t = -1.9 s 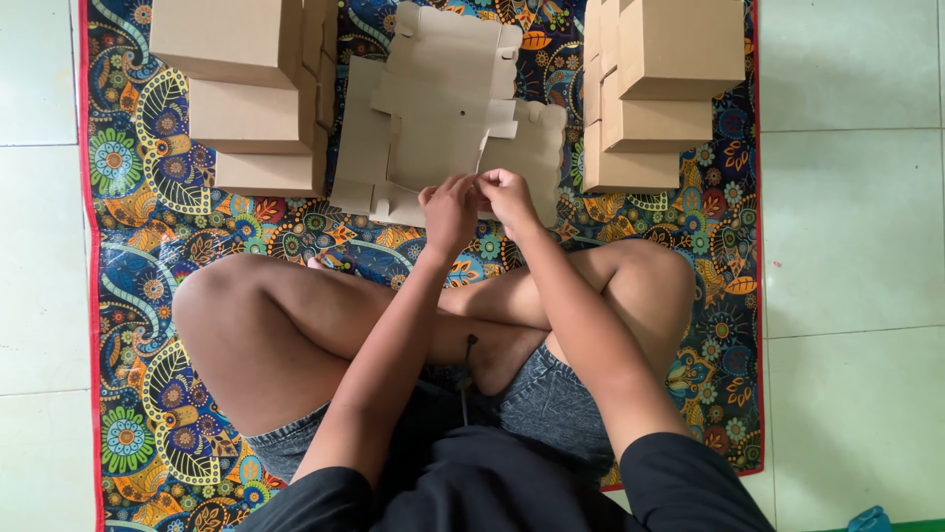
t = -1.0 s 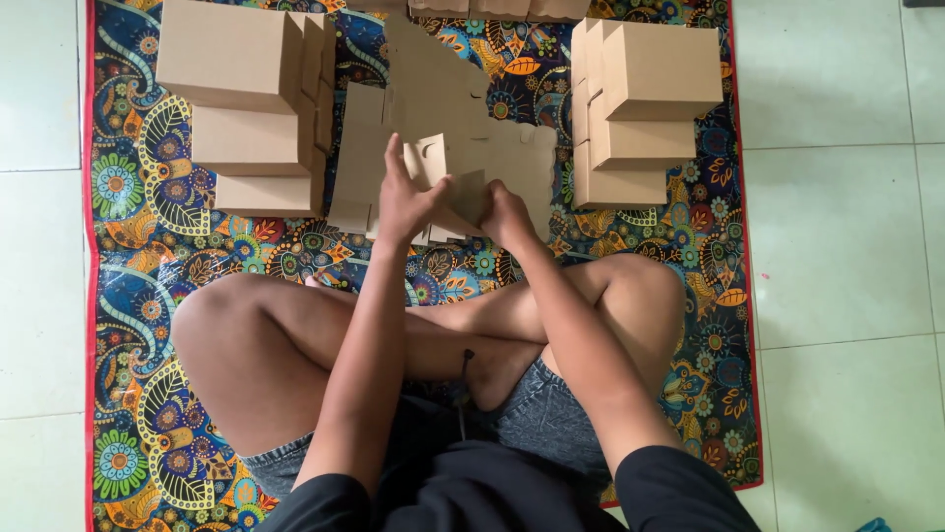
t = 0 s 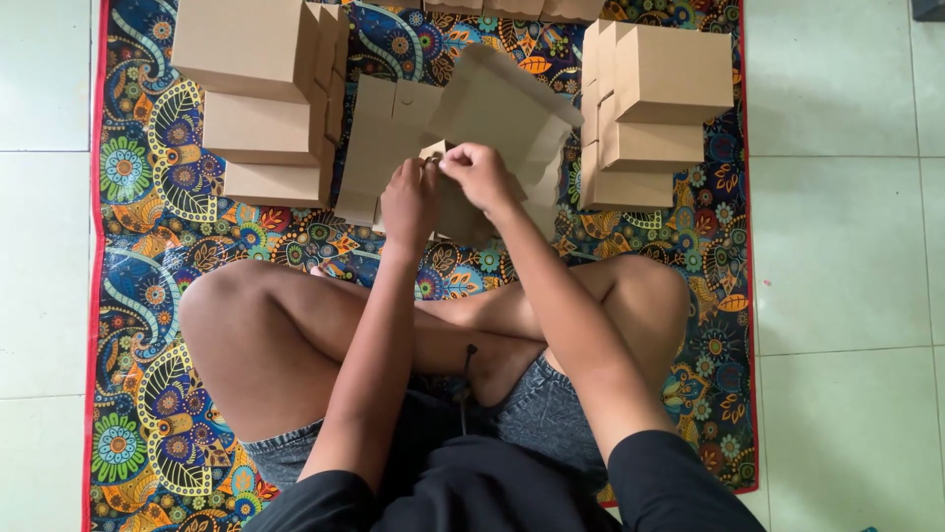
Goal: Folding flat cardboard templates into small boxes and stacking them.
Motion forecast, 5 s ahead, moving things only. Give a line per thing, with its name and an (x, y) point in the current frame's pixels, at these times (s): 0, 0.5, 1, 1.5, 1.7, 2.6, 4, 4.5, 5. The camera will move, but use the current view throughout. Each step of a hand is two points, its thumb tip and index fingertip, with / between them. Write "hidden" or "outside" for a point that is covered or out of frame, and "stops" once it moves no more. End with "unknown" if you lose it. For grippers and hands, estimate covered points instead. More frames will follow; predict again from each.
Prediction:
brown cardboard box template: (490, 140) (475, 140) (475, 140) (483, 144) (485, 144) (480, 137) (437, 145) (434, 137) (448, 141)
left hand: (429, 167)/(424, 170) (431, 179)/(431, 183) (435, 179)/(433, 185) (440, 166)/(433, 183) (454, 172)/(429, 185) (435, 170)/(434, 182) (463, 149)/(458, 142) (485, 165)/(484, 147) (491, 173)/(489, 160)
right hand: (441, 165)/(442, 161) (447, 177)/(449, 173) (446, 174)/(448, 175) (445, 176)/(442, 169) (450, 180)/(446, 174) (438, 179)/(443, 169) (495, 189)/(493, 177) (498, 184)/(496, 169) (501, 172)/(498, 182)

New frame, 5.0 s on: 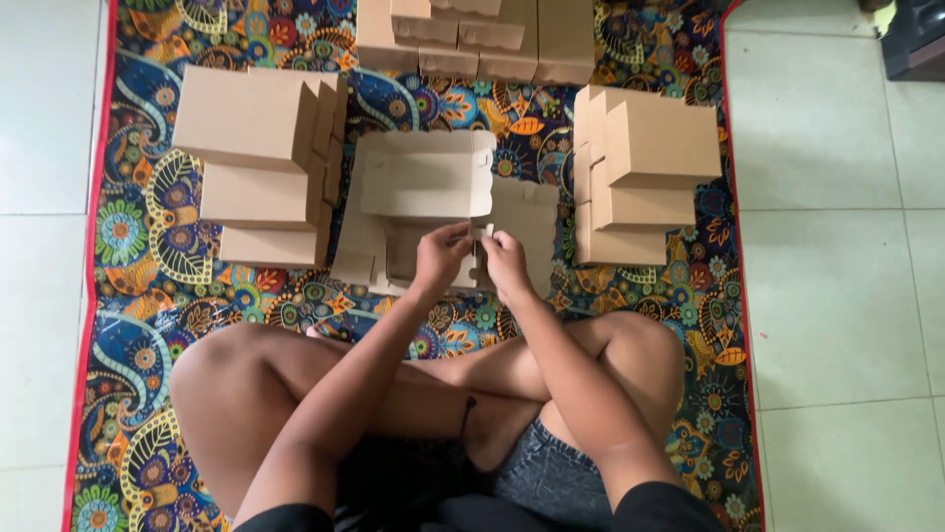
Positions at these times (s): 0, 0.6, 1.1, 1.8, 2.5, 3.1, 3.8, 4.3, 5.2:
brown cardboard box template: (427, 207) (426, 209) (426, 207) (434, 217) (443, 214) (483, 234) (481, 225) (487, 221) (511, 214)
left hand: (470, 237)/(468, 224) (466, 235)/(465, 226) (468, 237)/(467, 225) (466, 250)/(473, 234) (416, 184)/(415, 181) (469, 198)/(472, 199) (471, 202)/(472, 204) (476, 207)/(475, 205) (478, 211)/(474, 180)
right hand: (481, 236)/(477, 245) (478, 235)/(475, 243) (479, 238)/(479, 229) (468, 244)/(472, 243) (492, 208)/(496, 218) (492, 207)/(494, 204) (477, 209)/(481, 217) (477, 212)/(481, 219) (478, 204)/(477, 212)

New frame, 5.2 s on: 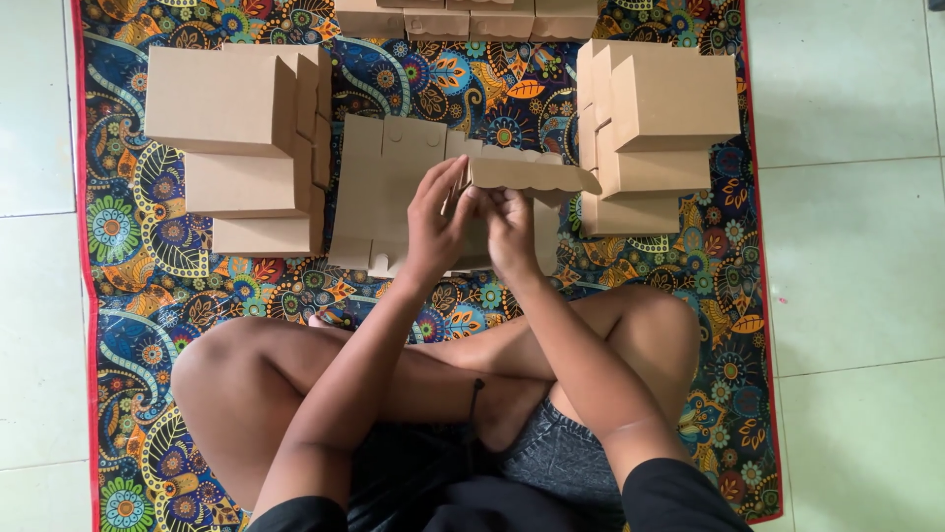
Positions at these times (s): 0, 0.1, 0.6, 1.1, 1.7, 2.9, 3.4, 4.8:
brown cardboard box template: (509, 192) (509, 192) (448, 198) (450, 192) (428, 188) (422, 184) (415, 182) (463, 186)
left hand: (473, 190)/(468, 157) (479, 193)/(472, 160) (383, 163)/(380, 133) (453, 177)/(435, 191) (463, 190)/(454, 192) (468, 194)/(472, 179) (462, 196)/(457, 179) (414, 182)/(387, 124)
right hand: (473, 183)/(473, 192) (478, 183)/(478, 195) (493, 184)/(512, 181) (502, 178)/(499, 172) (490, 181)/(488, 180) (475, 188)/(472, 189) (464, 191)/(469, 190) (515, 175)/(526, 150)

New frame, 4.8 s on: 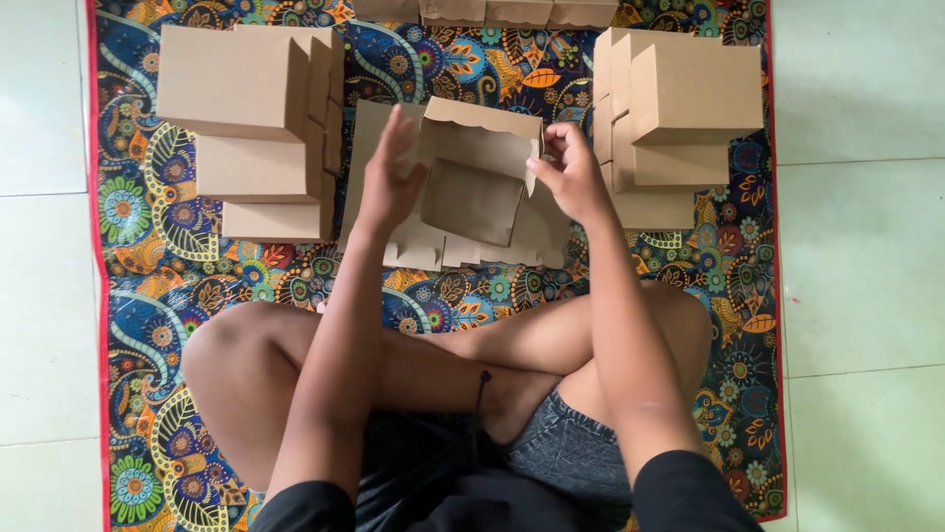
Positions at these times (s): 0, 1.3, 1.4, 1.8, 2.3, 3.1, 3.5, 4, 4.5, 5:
brown cardboard box template: (475, 171) (479, 211) (478, 212) (476, 180) (470, 182) (464, 160) (577, 19) outside outside outside
left hand: (426, 166)/(400, 105) (430, 243)/(439, 192) (436, 251)/(434, 189) (487, 226)/(432, 171) (489, 219)/(468, 200) (461, 193)/(422, 158) (488, 190)/(464, 149) (481, 171)/(465, 145) (484, 172)/(471, 150) (487, 173)/(474, 156)
right hand: (529, 162)/(541, 137) (522, 213)/(512, 200) (523, 217)/(507, 202) (503, 217)/(523, 175) (493, 221)/(512, 183) (508, 181)/(522, 157) (601, 26)/(630, 2) outside outside outside

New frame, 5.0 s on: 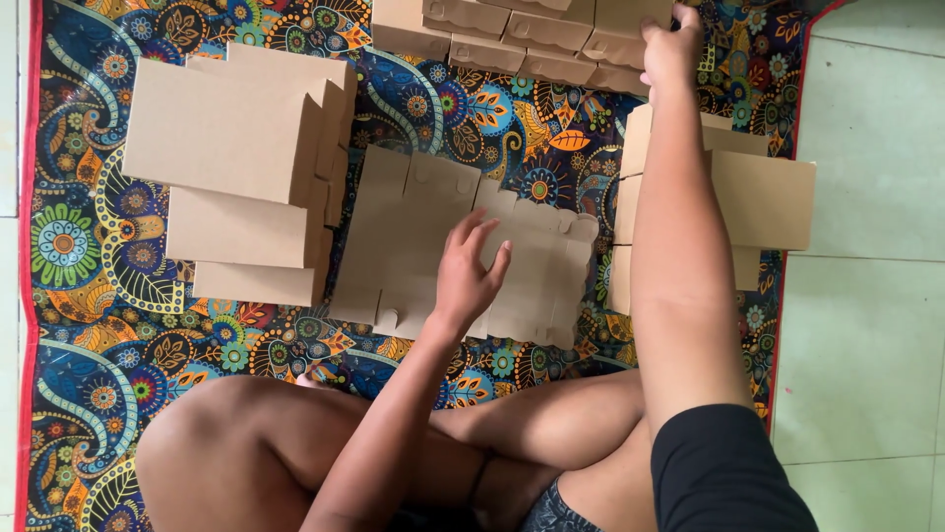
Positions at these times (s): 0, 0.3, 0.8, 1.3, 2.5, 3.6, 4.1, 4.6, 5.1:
brown cardboard box template: (461, 248) (461, 248) (461, 248) (448, 258) (478, 244) (467, 238) (462, 241) (459, 218) (457, 222)
left hand: (508, 247)/(496, 224) (496, 246)/(481, 220) (471, 323)/(470, 301) (472, 297)/(465, 300) (443, 286)/(442, 261) (411, 277)/(385, 262) (413, 270)/(395, 266) (407, 290)/(397, 278) (400, 283)/(368, 285)
right hand: (650, 18)/(669, 3) (672, 10)/(694, 8) (494, 352)/(507, 316) (509, 299)/(515, 303) (528, 302)/(517, 300) (510, 305)/(504, 291) (430, 303)/(433, 296) (452, 257)/(453, 252) (439, 309)/(437, 309)

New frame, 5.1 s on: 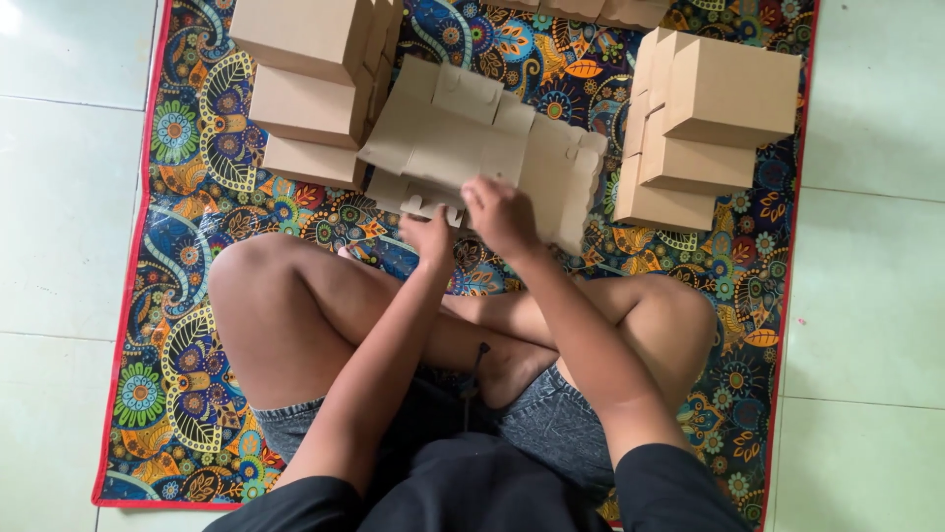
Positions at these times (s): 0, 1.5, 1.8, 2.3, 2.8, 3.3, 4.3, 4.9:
brown cardboard box template: (484, 155) (482, 150) (483, 152) (483, 157) (482, 152) (444, 188) (505, 170) (497, 150)
left hand: (437, 205)/(411, 211) (450, 214)/(449, 211) (452, 217)/(451, 212) (452, 218)/(452, 216) (455, 206)/(448, 212) (529, 264)/(529, 232) (466, 164)/(485, 131) (464, 177)/(442, 163)
right hand: (464, 196)/(463, 198) (467, 88)/(467, 96) (469, 92)/(467, 97) (474, 112)/(466, 106) (473, 91)/(470, 100) (424, 96)/(424, 95) (586, 180)/(618, 109) (598, 171)/(565, 164)

